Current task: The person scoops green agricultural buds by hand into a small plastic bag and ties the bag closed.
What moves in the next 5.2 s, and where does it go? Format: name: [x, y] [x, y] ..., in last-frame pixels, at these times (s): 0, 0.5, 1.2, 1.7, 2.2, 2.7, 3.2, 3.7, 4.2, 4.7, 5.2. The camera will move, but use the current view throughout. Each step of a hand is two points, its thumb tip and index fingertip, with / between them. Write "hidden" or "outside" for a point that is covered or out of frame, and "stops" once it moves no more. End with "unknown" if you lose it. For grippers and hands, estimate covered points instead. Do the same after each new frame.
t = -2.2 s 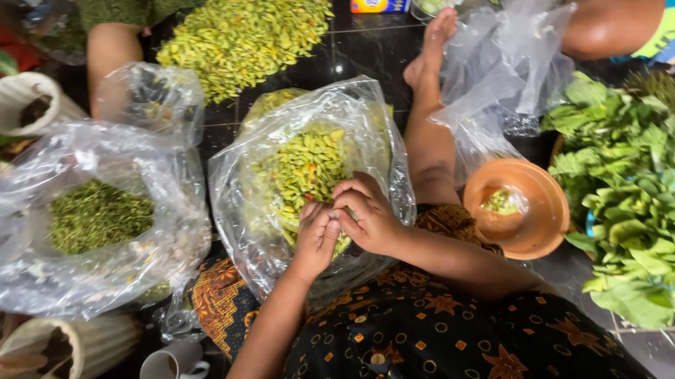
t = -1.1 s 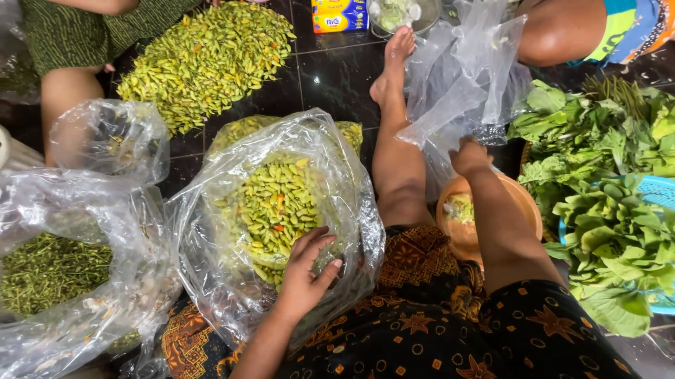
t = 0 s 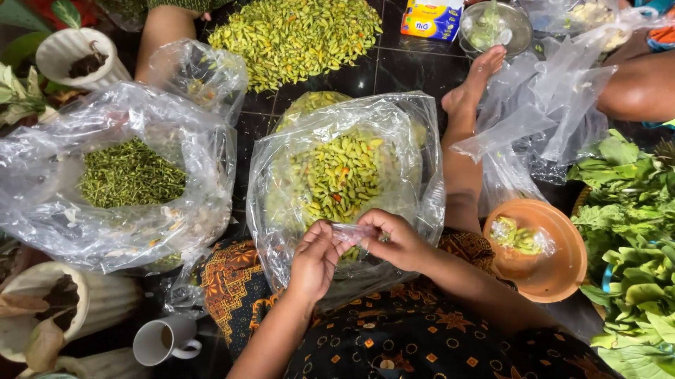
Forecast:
small clear plastic bag: [351, 232] [343, 234] [341, 214] [340, 245] [311, 241] [303, 236] [328, 215] [333, 203] [337, 212] [338, 211] [343, 208]
left hand: [328, 225]/[335, 232] [326, 232]/[335, 233] [325, 227]/[330, 228] [358, 282]/[334, 212] [321, 246]/[297, 212] [324, 248]/[287, 209] [333, 236]/[312, 193] [355, 218]/[315, 169] [355, 227]/[307, 180] [353, 222]/[297, 183] [359, 218]/[304, 177]
right hand: [360, 241]/[355, 230] [351, 245]/[349, 237] [344, 247]/[330, 247] [350, 250]/[347, 248] [335, 219]/[314, 179] [340, 236]/[324, 203] [351, 191]/[339, 174] [329, 212]/[320, 198] [334, 179]/[338, 146] [347, 196]/[329, 180] [350, 193]/[337, 184]

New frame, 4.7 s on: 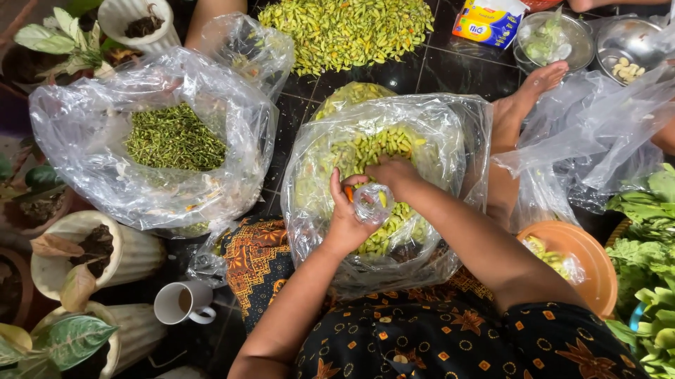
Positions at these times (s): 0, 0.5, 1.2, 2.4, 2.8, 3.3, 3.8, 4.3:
small clear plastic bag: [372, 202] [377, 200] [373, 201] [379, 197] [389, 187] [378, 211] [392, 199] [380, 215]
left hand: [385, 215]/[336, 168] [391, 213]/[345, 164] [383, 215]/[332, 171] [395, 214]/[337, 162] [393, 205]/[397, 208] [391, 212]/[390, 220] [396, 208]/[393, 221] [388, 219]/[387, 221]
right hand: [377, 190]/[362, 172] [391, 186]/[378, 175] [389, 220]/[373, 185] [384, 190]/[381, 173] [403, 162]/[396, 149] [384, 211]/[380, 206] [392, 182]/[383, 174] [394, 207]/[379, 200]

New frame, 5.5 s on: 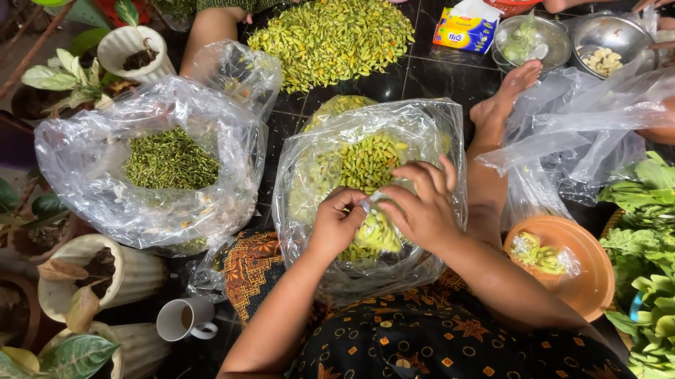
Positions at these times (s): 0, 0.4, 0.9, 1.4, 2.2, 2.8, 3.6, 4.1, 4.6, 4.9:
small clear plastic bag: [373, 220] [374, 213] [368, 227] [368, 223] [368, 258] [419, 243] [547, 263] [538, 267] [527, 271] [517, 275]
small clear plastic bag: hidden hidden hidden hidden hidden hidden hidden [502, 159] [516, 128] [453, 180]
left hand: [364, 205]/[367, 199] [366, 203]/[371, 198] [377, 227]/[376, 223] [368, 216]/[372, 217] [357, 216]/[368, 198] [433, 250]/[432, 250] [570, 285]/[616, 277] unknown
right hand: [381, 200]/[384, 192] [373, 215]/[378, 212] [373, 218]/[378, 216] [375, 217]/[375, 213] [370, 229]/[369, 230] [430, 237]/[424, 236] [558, 217]/[558, 214] [490, 139]/[506, 127] [538, 125]/[539, 122] [432, 225]/[443, 213]

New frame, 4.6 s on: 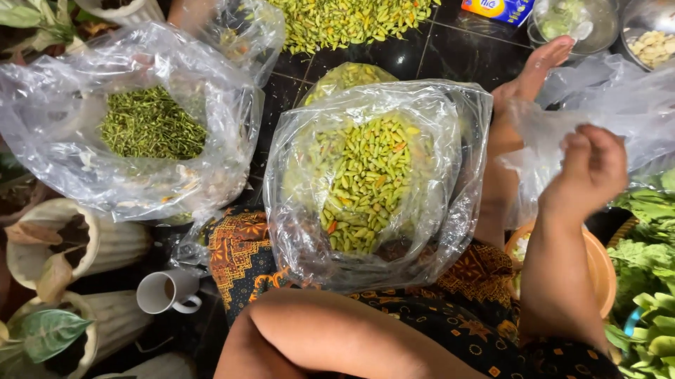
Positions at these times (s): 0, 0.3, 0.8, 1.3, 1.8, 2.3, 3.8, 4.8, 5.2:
small clear plastic bag: [548, 137] [469, 197] [398, 216] [354, 215] [353, 222] [344, 211] [341, 215] [362, 200] [371, 196]
right hand: [576, 137]/[577, 133] [437, 245]/[452, 234] [399, 239]/[388, 238] [383, 227]/[379, 233] [378, 228]/[376, 236] [364, 244]/[355, 238] [365, 216]/[358, 182] [362, 192]/[351, 185] [383, 170]/[374, 163]

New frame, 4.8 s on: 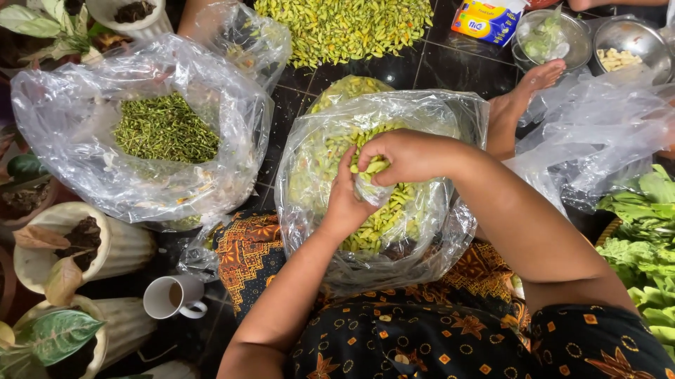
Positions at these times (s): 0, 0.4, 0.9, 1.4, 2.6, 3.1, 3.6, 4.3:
small clear plastic bag: [372, 188] [379, 185] [369, 177] [351, 181] [361, 189] [372, 187] [362, 187] [358, 182]
left hand: [390, 202]/[357, 149] [391, 199]/[349, 143] [388, 196]/[355, 145] [372, 196]/[337, 152] [380, 207]/[346, 156] [390, 203]/[358, 147] [377, 199]/[331, 150] [375, 196]/[328, 148]
right hand: [375, 177]/[364, 172] [393, 158]/[384, 153] [376, 150]/[369, 145] [370, 201]/[374, 169] [385, 197]/[376, 172] [383, 182]/[362, 169] [375, 198]/[375, 169] [383, 181]/[376, 164]

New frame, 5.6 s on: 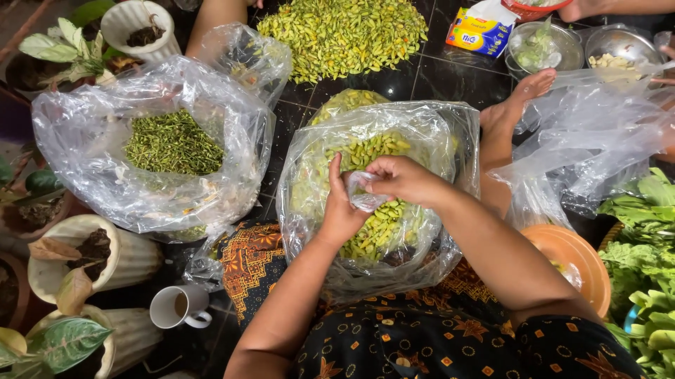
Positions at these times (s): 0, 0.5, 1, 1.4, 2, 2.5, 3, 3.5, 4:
small clear plastic bag: [365, 191] [369, 181] [382, 183] [374, 201] [374, 186] [378, 192] [381, 198] [383, 228] [375, 199]
left hand: [379, 202]/[336, 155] [378, 195]/[361, 161] [378, 201]/[381, 189] [376, 206]/[378, 202] [376, 198]/[384, 205] [380, 214]/[378, 212] [357, 195]/[356, 189] [387, 201]/[389, 197] [362, 197]/[367, 193]
right hand: [369, 185]/[367, 175] [378, 181]/[367, 161] [392, 147]/[394, 140] [375, 202]/[372, 199] [393, 173]/[380, 163] [381, 206]/[348, 196] [408, 204]/[398, 217] [400, 193]/[392, 190] [374, 205]/[375, 192]

